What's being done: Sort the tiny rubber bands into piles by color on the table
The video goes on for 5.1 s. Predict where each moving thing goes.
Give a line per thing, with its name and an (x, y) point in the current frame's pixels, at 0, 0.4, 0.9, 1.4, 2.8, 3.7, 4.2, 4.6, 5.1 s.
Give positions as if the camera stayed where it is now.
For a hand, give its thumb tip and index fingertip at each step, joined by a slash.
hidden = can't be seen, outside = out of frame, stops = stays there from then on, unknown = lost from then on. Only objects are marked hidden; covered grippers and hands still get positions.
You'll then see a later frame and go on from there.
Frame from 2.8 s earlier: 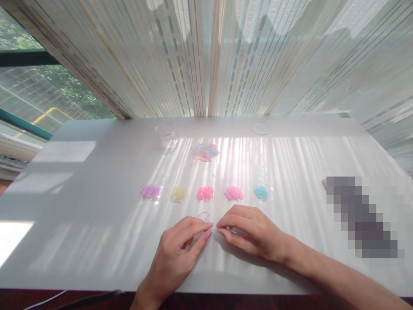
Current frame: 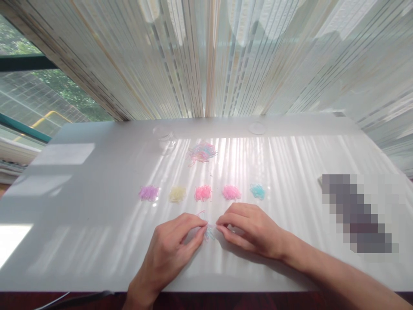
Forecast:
light pink rubber band: hidden hidden (215, 224) (216, 221) (236, 192) (237, 192) hidden hidden hidden
left hand: (201, 228)/(207, 227) (201, 227)/(206, 226) (204, 228)/(208, 228) (202, 224)/(206, 225) (200, 218)/(203, 219) (199, 217)/(204, 218) (200, 217)/(203, 219) (200, 216)/(204, 217) (191, 221)/(199, 215)
right hand: (221, 227)/(218, 229) (221, 229)/(217, 224) (223, 224)/(221, 227) (225, 221)/(222, 224) (244, 190)/(243, 195) (245, 190)/(246, 194) (241, 196)/(249, 203) (242, 196)/(241, 193) (225, 222)/(225, 225)

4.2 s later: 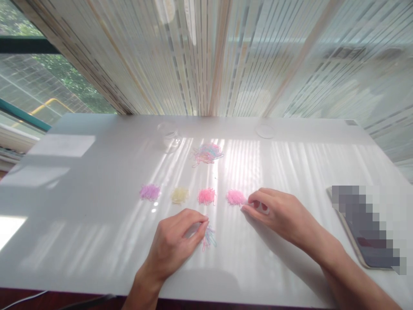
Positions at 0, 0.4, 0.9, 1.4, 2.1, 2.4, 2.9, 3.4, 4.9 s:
coral pink rubber band: hidden hidden hidden hidden (220, 233) (220, 233) (220, 230) (214, 208) (215, 198)
left hand: (203, 222)/(206, 224) (203, 221)/(207, 222) (193, 225)/(201, 219) (194, 223)/(200, 225) (210, 235)/(215, 233) (210, 235)/(216, 235) (210, 233)/(214, 233) (209, 212)/(210, 212) (213, 210)/(216, 199)
right hand: (247, 202)/(254, 210) (248, 202)/(247, 200) (230, 229)/(228, 232) (231, 230)/(228, 231) (229, 237)/(225, 235) (230, 235)/(227, 235) (231, 232)/(227, 232) (231, 228)/(229, 231) (229, 229)/(232, 236)

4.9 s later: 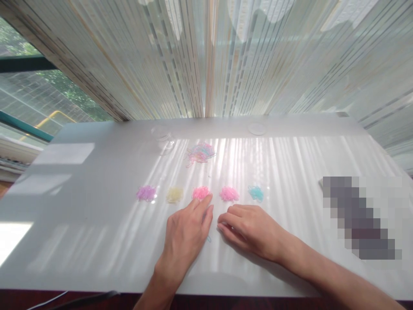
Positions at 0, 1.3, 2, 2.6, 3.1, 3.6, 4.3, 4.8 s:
coral pink rubber band: hidden hidden (209, 225) (211, 224) (200, 205) (210, 198) stops
left hand: (207, 207)/(210, 197) (195, 232)/(203, 232) (201, 228)/(207, 227) (201, 228)/(207, 227) (192, 213)/(196, 212) (205, 202)/(209, 204) (202, 203)/(205, 204) (196, 210)/(199, 209)
right hand: (221, 224)/(226, 231) (215, 232)/(211, 230) (220, 228)/(217, 230) (220, 225)/(219, 228) (220, 222)/(221, 227) stops

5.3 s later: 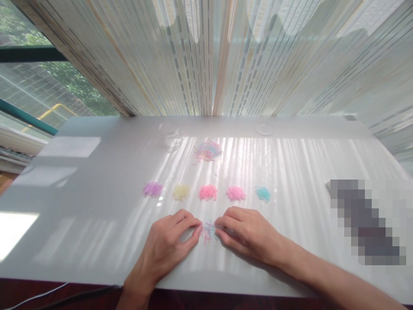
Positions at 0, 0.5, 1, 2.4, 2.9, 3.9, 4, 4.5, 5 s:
purple rubber band: hidden hidden hidden (218, 219) (218, 221) (151, 193) (151, 193) hidden hidden
left hand: (197, 225)/(200, 227) (199, 224)/(204, 219) (210, 227)/(219, 223) (212, 224)/(216, 218) (210, 223)/(215, 225) (145, 197)/(143, 198) (144, 198)/(142, 199) (194, 232)/(200, 230) (202, 230)/(208, 235)
right hand: (220, 229)/(219, 231) (222, 226)/(221, 230) (226, 225)/(225, 230) (227, 223)/(223, 225) (229, 221)/(225, 224) (226, 219)/(224, 225) (227, 219)/(224, 224) (224, 228)/(221, 228) (221, 236)/(218, 230)

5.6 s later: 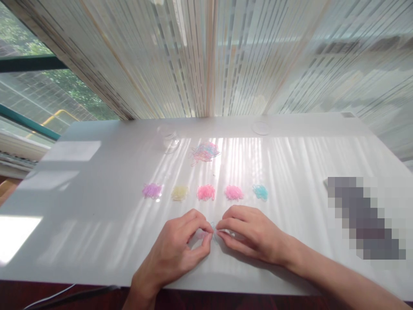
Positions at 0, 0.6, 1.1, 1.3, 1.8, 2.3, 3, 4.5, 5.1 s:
purple rubber band: (214, 232) (217, 229) (216, 226) (216, 226) (215, 224) (217, 225) (217, 223) (207, 217) (149, 193)
left hand: (205, 233)/(212, 237) (209, 229)/(215, 232) (207, 227)/(211, 230) (207, 227)/(211, 230) (207, 225)/(212, 227) (211, 226)/(215, 227) (208, 224)/(213, 224) (199, 219)/(204, 221) (144, 197)/(145, 194)
right hand: (222, 233)/(217, 233) (223, 232)/(220, 232) (225, 228)/(223, 229) (225, 229)/(223, 230) (224, 228)/(222, 225) (223, 227)/(221, 228) (226, 223)/(223, 225) (224, 220)/(221, 220) (225, 219)/(222, 221)

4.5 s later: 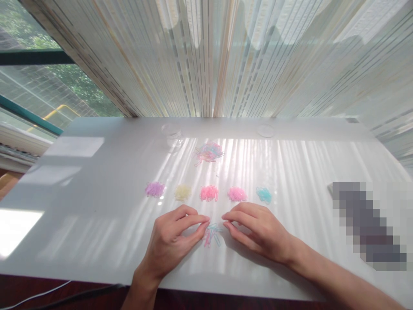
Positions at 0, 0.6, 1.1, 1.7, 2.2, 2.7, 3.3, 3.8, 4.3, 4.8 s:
purple rubber band: (211, 219) (152, 192) (152, 191) hidden hidden hidden hidden hidden hidden hidden
teal rubber band: hidden hidden hidden (215, 230) (217, 228) (217, 224) (217, 226) (215, 221) (217, 227) (216, 223)
left hand: (203, 220)/(208, 222) (147, 196)/(148, 193) (143, 195)/(145, 190) (207, 230)/(212, 222) (210, 229)/(215, 227) (213, 228)/(217, 227) (210, 224)/(212, 229) (208, 226)/(213, 223) (209, 228)/(214, 231) (207, 226)/(214, 226)
right hand: (229, 222)/(224, 221) (229, 221)/(225, 223) (230, 220)/(225, 224) (223, 235)/(221, 231) (223, 228)/(221, 231) (223, 229)/(220, 229) (226, 224)/(222, 228) (221, 224)/(218, 225) (225, 230)/(221, 233) (222, 229)/(217, 221)

